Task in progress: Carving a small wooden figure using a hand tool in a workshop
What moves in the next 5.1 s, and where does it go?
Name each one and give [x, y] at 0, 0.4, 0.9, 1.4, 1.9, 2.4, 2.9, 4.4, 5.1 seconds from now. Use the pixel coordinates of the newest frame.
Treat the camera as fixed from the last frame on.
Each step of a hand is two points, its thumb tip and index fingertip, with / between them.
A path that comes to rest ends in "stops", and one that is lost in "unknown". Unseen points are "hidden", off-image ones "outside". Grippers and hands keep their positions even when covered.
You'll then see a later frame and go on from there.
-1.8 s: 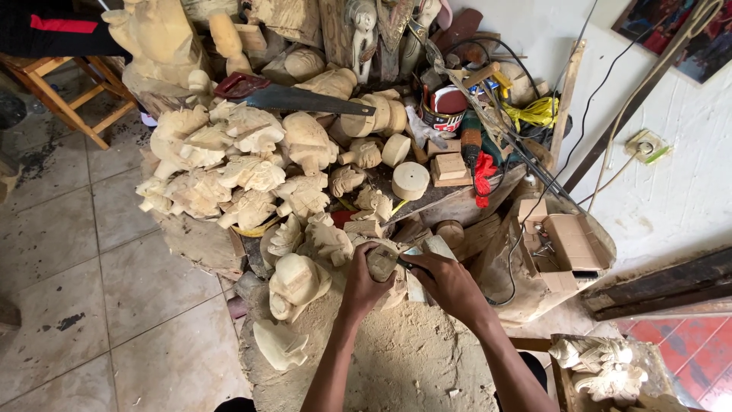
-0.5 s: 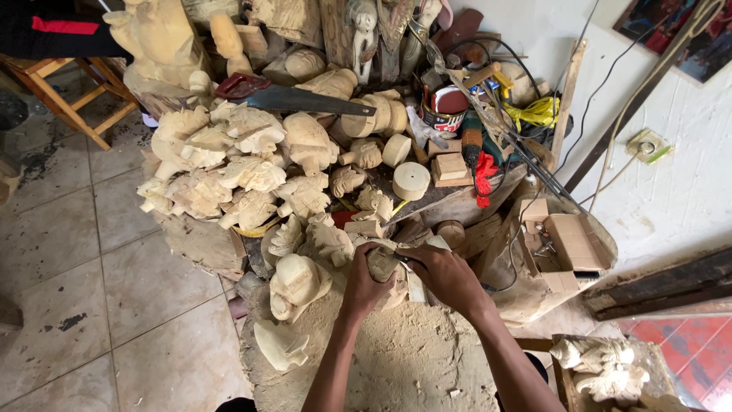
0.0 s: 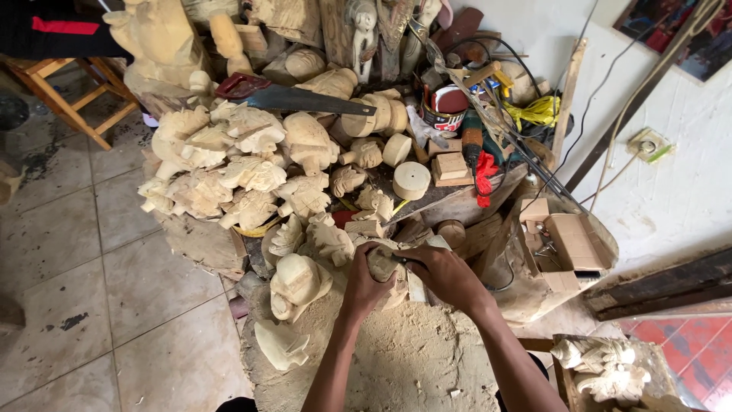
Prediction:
corded rotary carving tool: [413, 264] [413, 264] [416, 269] [419, 270] [421, 271] [422, 270] [422, 271] [418, 278] [419, 279]
right hand: [405, 263]/[392, 255] [408, 264]/[394, 257] [411, 272]/[399, 258] [417, 273]/[404, 260] [418, 277]/[404, 262] [419, 273]/[406, 257] [420, 277]/[407, 262] [411, 280]/[398, 269] [414, 283]/[400, 273]

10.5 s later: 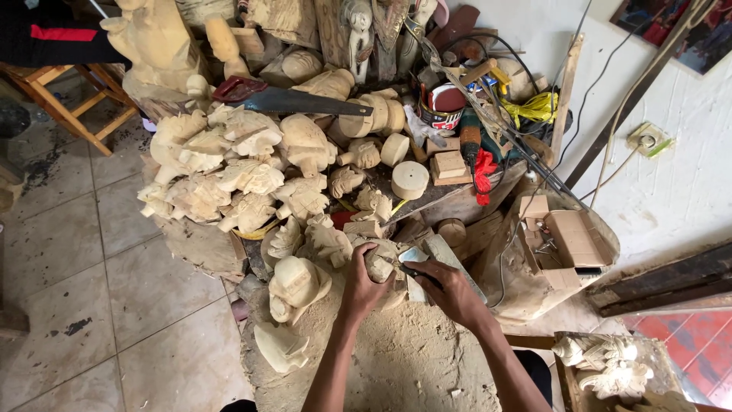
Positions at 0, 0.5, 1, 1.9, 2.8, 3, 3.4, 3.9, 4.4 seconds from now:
corded rotary carving tool: [421, 275] [416, 275] [411, 278] [408, 266] [404, 269] [404, 268] [407, 267] [412, 265] [416, 264]
right hand: [418, 277]/[404, 264] [407, 277]/[396, 268] [405, 279]/[392, 265] [400, 268]/[387, 258] [398, 271]/[385, 265] [399, 270]/[386, 265] [401, 268]/[389, 261] [404, 265]/[391, 254] [411, 268]/[399, 254]

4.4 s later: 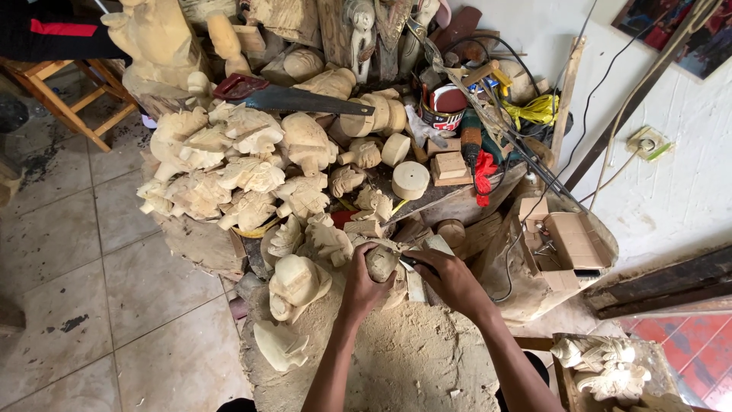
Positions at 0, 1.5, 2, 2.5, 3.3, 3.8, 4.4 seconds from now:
corded rotary carving tool: [419, 264] [424, 283] [419, 292] [422, 288] [421, 293] [423, 288] [424, 282]
right hand: [413, 267]/[402, 254] [419, 284]/[412, 269] [413, 294]/[405, 278] [418, 286]/[409, 274] [416, 290]/[406, 280] [419, 289]/[411, 273] [419, 285]/[410, 271]

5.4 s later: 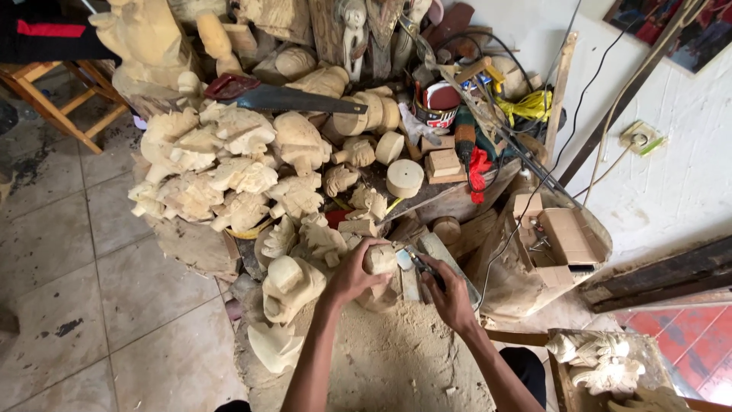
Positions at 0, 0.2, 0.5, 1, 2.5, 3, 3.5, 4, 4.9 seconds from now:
corded rotary carving tool: [428, 270] [425, 270] [422, 272] [415, 275] [411, 280] [410, 277] [409, 280] stops
left hand: [390, 277]/[386, 245] [384, 274]/[385, 241] [374, 282]/[377, 243] [387, 269]/[364, 236] [391, 263]/[373, 235] stops
right hand: [425, 274]/[419, 256] [422, 278]/[417, 260] [418, 279]/[409, 262] [411, 278]/[405, 261] [407, 281]/[401, 264] [405, 281]/[405, 263] [406, 282]/[403, 262] stops

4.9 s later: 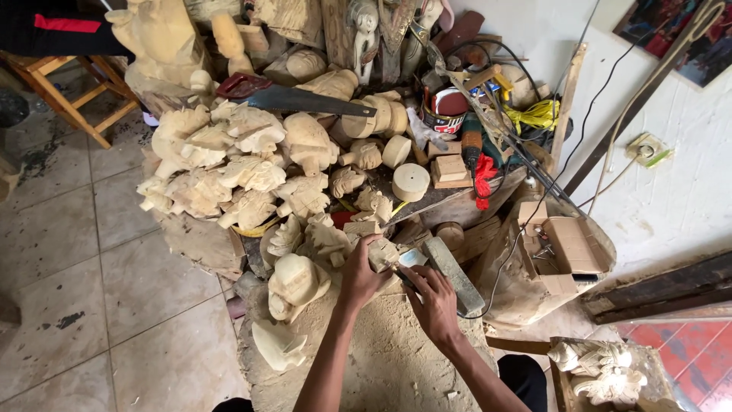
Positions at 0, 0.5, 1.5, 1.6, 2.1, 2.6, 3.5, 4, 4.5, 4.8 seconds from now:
corded rotary carving tool: [411, 285] [411, 285] [416, 276] [418, 277] [417, 282] [419, 277] [427, 265] stops
right hand: [405, 285]/[404, 268] [404, 286]/[403, 270] [413, 278]/[411, 259] [413, 281]/[414, 260] [410, 286]/[410, 264] [411, 278]/[407, 264] [414, 267]/[406, 258] stops

